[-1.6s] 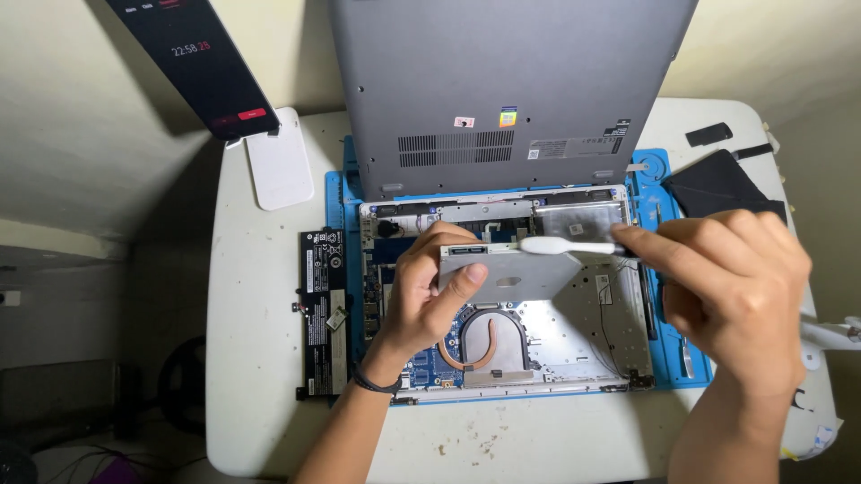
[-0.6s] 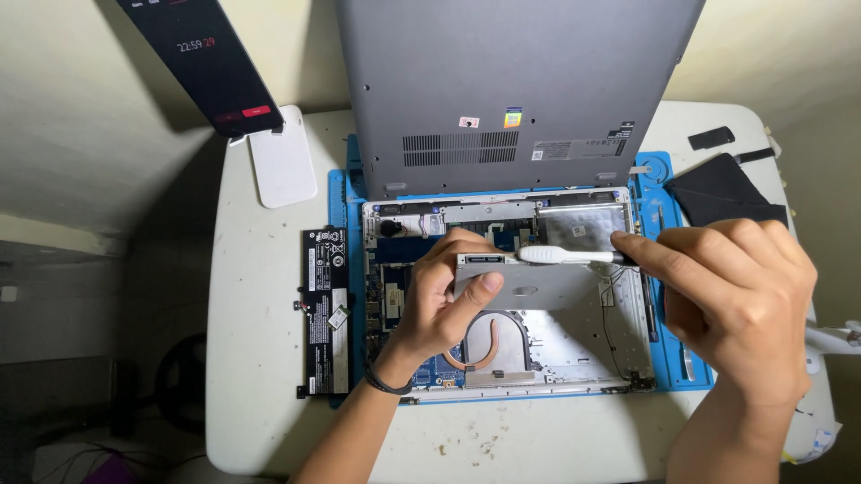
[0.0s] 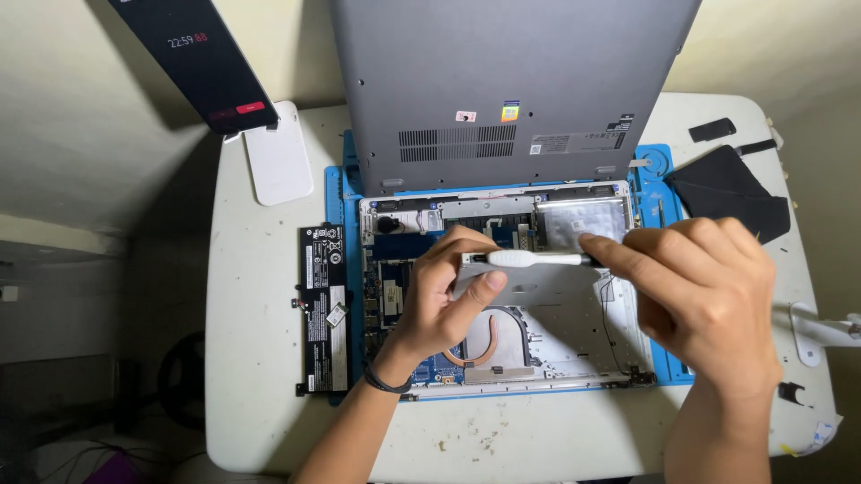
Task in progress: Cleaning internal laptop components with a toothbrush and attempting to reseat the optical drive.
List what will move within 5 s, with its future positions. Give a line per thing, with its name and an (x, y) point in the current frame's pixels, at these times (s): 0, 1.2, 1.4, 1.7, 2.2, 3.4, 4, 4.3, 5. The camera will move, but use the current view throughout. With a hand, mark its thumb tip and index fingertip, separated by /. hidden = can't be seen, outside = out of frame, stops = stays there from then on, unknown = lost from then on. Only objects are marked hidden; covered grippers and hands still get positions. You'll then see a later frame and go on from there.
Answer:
silver optical drive: (527, 284) (487, 259) (487, 257) (495, 252) (527, 265) (552, 286) (557, 303) (564, 291) (557, 286)
white and black toothbrush: (587, 259) (658, 222) (617, 238) (612, 243) (639, 273) (616, 271) (628, 288) (594, 296) (597, 288)
left hand: (496, 278)/(502, 261) (441, 251)/(447, 241) (442, 246)/(446, 246) (437, 249)/(440, 219) (495, 278)/(490, 262) (505, 289)/(517, 272) (499, 307)/(509, 286) (503, 306)/(520, 287) (497, 301)/(511, 279)
right hand: (676, 245)/(590, 236) (699, 220)/(652, 213) (658, 229)/(614, 227) (591, 272)/(579, 238) (616, 254)/(603, 262) (663, 257)/(627, 264) (693, 267)/(637, 272) (673, 281)/(608, 284) (682, 266)/(611, 270)

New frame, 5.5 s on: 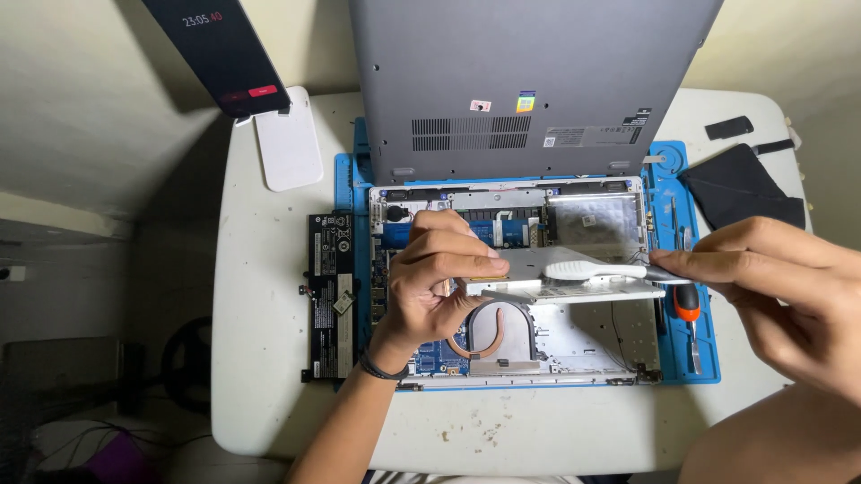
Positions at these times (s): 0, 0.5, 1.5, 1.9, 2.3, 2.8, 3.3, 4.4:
silver optical drive: (554, 276) (563, 277) (543, 256) (545, 261) (548, 261) (549, 270) (544, 268) (551, 276)
white and black toothbrush: (651, 273) (630, 269) (650, 253) (660, 267) (630, 272) (579, 278) (614, 279) (589, 283)
left hand: (489, 290)/(500, 272) (492, 285)/(502, 267) (481, 263)/(490, 246) (510, 277)/(504, 244) (514, 265)/(520, 256) (524, 281)/(528, 268) (517, 282)/(517, 266) (527, 287)/(529, 274)
right hand: (730, 262)/(665, 260) (718, 260)/(640, 256) (614, 277)/(621, 260) (627, 263)/(633, 261) (613, 295)/(624, 271) (622, 272)/(596, 276) (689, 273)/(638, 281) (691, 273)/(602, 281)

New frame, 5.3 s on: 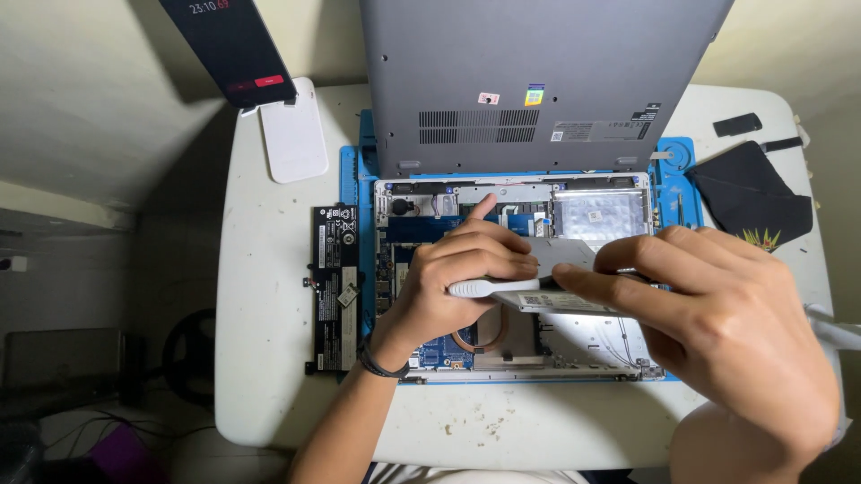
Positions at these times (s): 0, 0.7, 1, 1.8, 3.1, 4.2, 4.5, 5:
silver optical drive: (554, 269) (544, 261) (544, 261) (544, 263) (524, 264) (445, 222) (459, 220) (499, 232)
white and black toothbrush: (549, 282) (624, 276) (560, 281) (599, 272) (639, 254) (531, 254) (521, 255) (505, 256)
left hand: (532, 290)/(534, 271) (514, 271)/(512, 265) (520, 278)/(516, 267) (517, 275)/(516, 264) (498, 264)/(491, 227) (417, 213)/(422, 193) (428, 210)/(435, 200) (482, 216)/(482, 203)
right hand: (665, 270)/(568, 269) (719, 263)/(642, 271) (672, 271)/(574, 271) (680, 267)/(616, 270) (729, 246)/(663, 239) (545, 266)/(521, 249) (533, 276)/(516, 273) (591, 270)/(596, 268)

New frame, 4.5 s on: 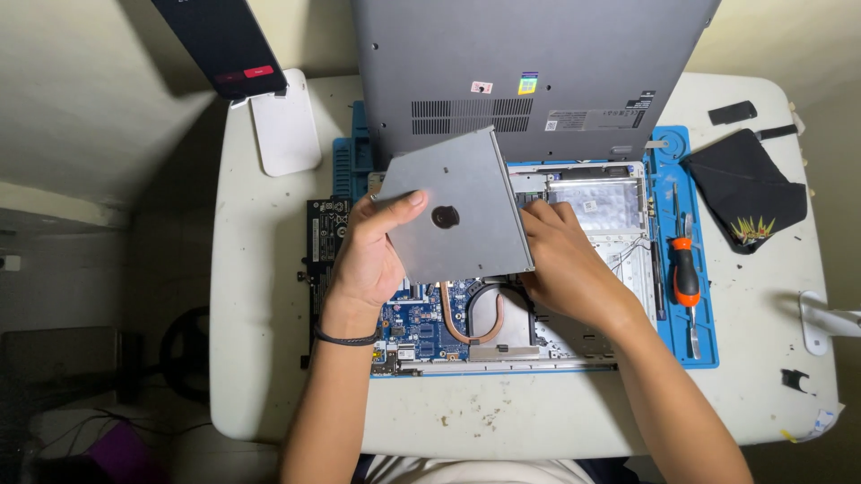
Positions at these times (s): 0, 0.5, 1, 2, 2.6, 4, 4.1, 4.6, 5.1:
silver optical drive: (451, 210) (491, 221) (579, 227) (612, 275) (610, 284) (614, 290) (610, 287) (617, 294) (611, 286)
white and black toothbrush: (513, 245) (497, 247) (483, 249) stops
left hand: (420, 200)/(426, 190) (474, 205)/(474, 192) (556, 213)/(546, 206) (589, 265)/(581, 248) (585, 278)/(584, 235) (589, 288)/(587, 244) (586, 286)/(581, 243) (589, 292)/(592, 257) (586, 298)/(581, 233)
right hand: (527, 266)/(509, 263) (583, 258)/(588, 257) (651, 275)/(648, 292) (664, 250)/(660, 236) (661, 257)/(656, 240) (664, 263)/(663, 259) (657, 260)/(659, 253) (670, 271)/(677, 267) (665, 259)/(660, 248)

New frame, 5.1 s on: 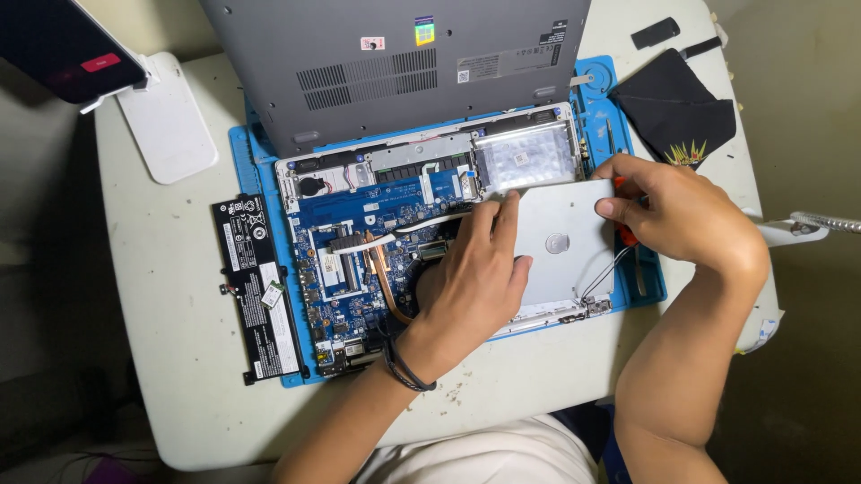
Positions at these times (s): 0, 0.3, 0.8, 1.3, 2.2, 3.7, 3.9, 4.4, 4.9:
silver optical drive: (553, 242) (557, 240) (544, 234) (538, 196) (509, 235) (562, 248) (560, 248) (548, 250) (554, 245)
left hand: (529, 260)/(513, 193) (509, 260)/(519, 201) (507, 229)/(505, 223) (429, 189)/(490, 186) (452, 192)/(442, 179) (514, 240)/(539, 220) (499, 241)/(532, 215) (474, 227)/(507, 201) (435, 211)/(459, 191)
right hand: (604, 204)/(598, 193) (607, 200)/(605, 182) (581, 183)/(588, 176) (580, 197)/(589, 191) (578, 198)/(561, 204) (602, 206)/(592, 195) (599, 205)/(589, 194) (588, 206)/(578, 195) (598, 205)/(587, 194)

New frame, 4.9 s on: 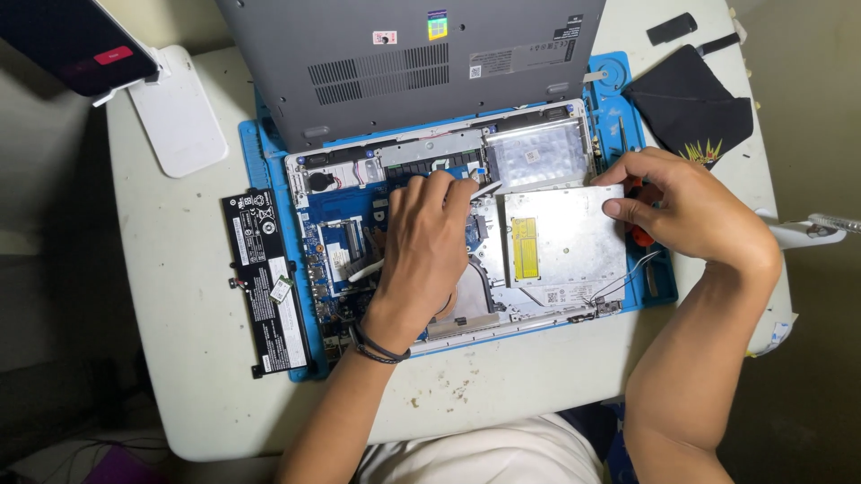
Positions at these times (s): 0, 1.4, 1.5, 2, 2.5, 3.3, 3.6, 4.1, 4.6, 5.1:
silver optical drive: (565, 245) (544, 252) (543, 252) (541, 255) stops
white and black toothbrush: (424, 230) (415, 251) (416, 252) (421, 251) (400, 247) (390, 247) (415, 240) (429, 213) (441, 217) (443, 227)
left hand: (445, 209)/(470, 189) (465, 243)/(464, 213) (458, 241)/(465, 219) (447, 228)/(463, 230) (456, 238)/(452, 211) (441, 205)/(453, 203) (463, 199)/(471, 196) (435, 211)/(432, 201) (441, 217)/(437, 209) (439, 228)/(436, 223)
right hand: (611, 204)/(600, 193) (561, 213)/(592, 193) (562, 211)/(592, 193) (559, 209)/(591, 194) (563, 190)/(596, 185) (487, 241)/(472, 218) (504, 213)/(503, 207) (511, 211)/(506, 197) (490, 218)/(480, 200) (514, 227)/(508, 218)

